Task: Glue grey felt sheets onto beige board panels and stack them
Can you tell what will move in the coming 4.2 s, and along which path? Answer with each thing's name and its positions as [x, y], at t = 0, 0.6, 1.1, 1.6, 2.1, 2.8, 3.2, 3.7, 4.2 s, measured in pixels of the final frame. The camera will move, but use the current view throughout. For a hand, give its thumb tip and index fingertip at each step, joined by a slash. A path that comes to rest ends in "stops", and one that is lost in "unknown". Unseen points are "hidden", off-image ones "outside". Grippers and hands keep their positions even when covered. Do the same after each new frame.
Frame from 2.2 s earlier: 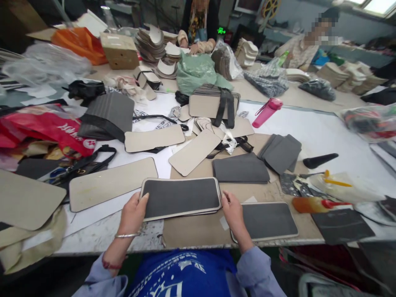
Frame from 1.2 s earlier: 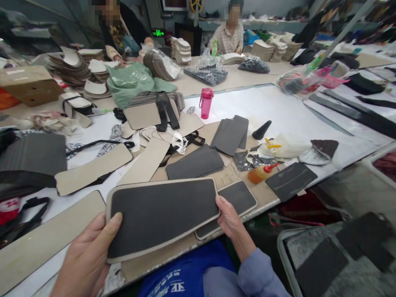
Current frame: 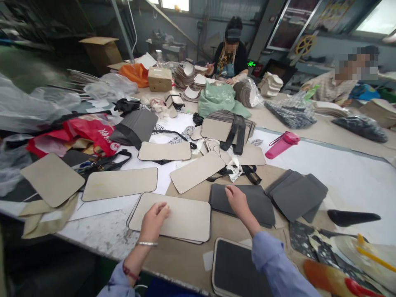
beige board panel: [197, 172] [195, 173] [187, 174] [168, 218] stops
grey felt sheet: [247, 203] [247, 203] [247, 203] [247, 203] [242, 200] [249, 200] [218, 258] [159, 247] [170, 217]
left hand: [168, 206]/[167, 205] [170, 178]/[170, 182] [152, 172]/[153, 175] unknown
right hand: [227, 190]/[224, 189] [220, 161]/[221, 163] [226, 176]/[226, 180] [220, 220]/[219, 224] [213, 203]/[222, 198] [238, 217]/[236, 213] [263, 252]/[264, 242] [201, 240]/[208, 257] [205, 215]/[208, 225]

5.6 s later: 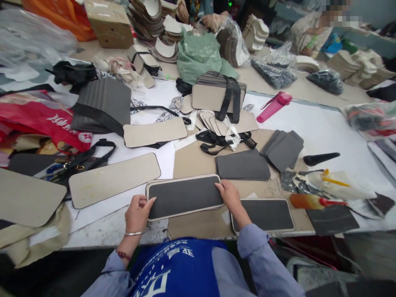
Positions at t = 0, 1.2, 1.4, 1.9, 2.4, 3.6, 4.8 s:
left hand: [154, 198]/[146, 200] [154, 198]/[147, 200] [153, 198]/[149, 200] [186, 198]/[180, 182] [175, 195]/[163, 181] [183, 205]/[178, 187] [184, 206]/[177, 186]
right hand: [217, 184]/[219, 189] [211, 183]/[217, 173] [194, 190]/[200, 174] [195, 191]/[198, 174] [198, 188]/[201, 173] [219, 193]/[223, 203] [201, 187]/[204, 174]

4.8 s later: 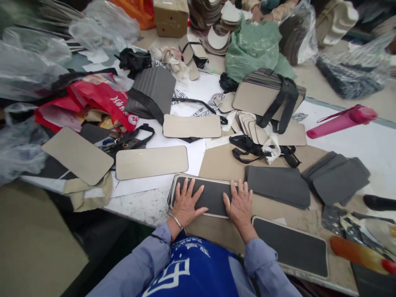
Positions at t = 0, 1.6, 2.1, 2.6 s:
beige board panel: [210, 197] [285, 256] [308, 252] hidden
grey felt sheet: [210, 197] [308, 271] [324, 262] [305, 244]
left hand: [205, 207]/[203, 186] [238, 227]/[230, 213] [262, 248]/[259, 238] [150, 203]/[153, 202]
right hand: [225, 194]/[231, 182] outside/[352, 278] unknown

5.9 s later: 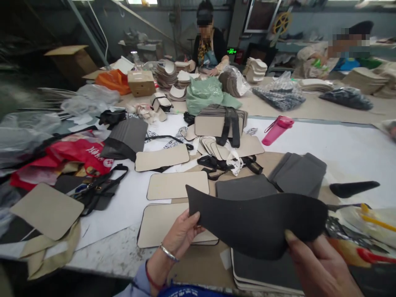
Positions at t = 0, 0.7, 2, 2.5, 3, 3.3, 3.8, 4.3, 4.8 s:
grey felt sheet: [257, 221] [180, 184] [181, 187] [178, 185] stops
left hand: [200, 215]/[204, 211] [150, 188]/[147, 195] [150, 190]/[150, 195] [151, 190]/[150, 195] [151, 190]/[150, 195] [151, 190]/[150, 195] [149, 190]/[145, 195] [174, 192]/[176, 178] [174, 192]/[176, 179]
right hand: [289, 234]/[281, 219] [204, 183]/[207, 188] [204, 186]/[207, 190] [205, 187]/[207, 190] [205, 187]/[207, 189] [206, 186]/[208, 190] [205, 186]/[208, 190] [205, 186]/[208, 191] [195, 180]/[200, 174]

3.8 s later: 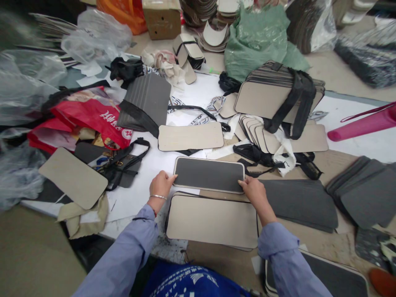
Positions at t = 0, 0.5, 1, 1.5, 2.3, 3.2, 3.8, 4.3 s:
beige board panel: [209, 175] [209, 175] [209, 175] [209, 175] [209, 175] [216, 181] [322, 294] [320, 288]
grey felt sheet: [209, 175] [208, 174] [208, 174] [208, 174] [208, 174] [215, 181] [321, 294] [320, 289]
left hand: [175, 175]/[170, 179] [204, 183]/[206, 166] [202, 181]/[206, 166] [212, 188]/[219, 172] [189, 172]/[190, 159] unknown
right hand: [240, 182]/[243, 187] [241, 181]/[243, 187] [232, 174]/[237, 167] [220, 174]/[221, 158] [224, 170]/[225, 155] [274, 189]/[277, 199] outside [267, 230]/[263, 220]

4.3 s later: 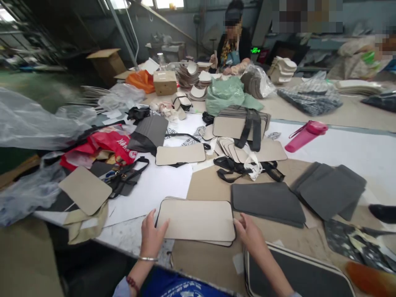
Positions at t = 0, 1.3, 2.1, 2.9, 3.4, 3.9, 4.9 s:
beige board panel: [181, 154] [178, 155] [192, 221] [194, 218] stops
grey felt sheet: [267, 202] [267, 202] [267, 202] [264, 199] [307, 262] [193, 246] [196, 222]
left hand: [168, 219]/[160, 211] [150, 161]/[151, 163] [157, 224]/[156, 225] unknown
right hand: [238, 220]/[238, 216] [207, 158]/[208, 160] [245, 217]/[245, 219] [265, 205]/[265, 200] [316, 278]/[317, 254] [223, 263]/[229, 265] [227, 226]/[232, 235]

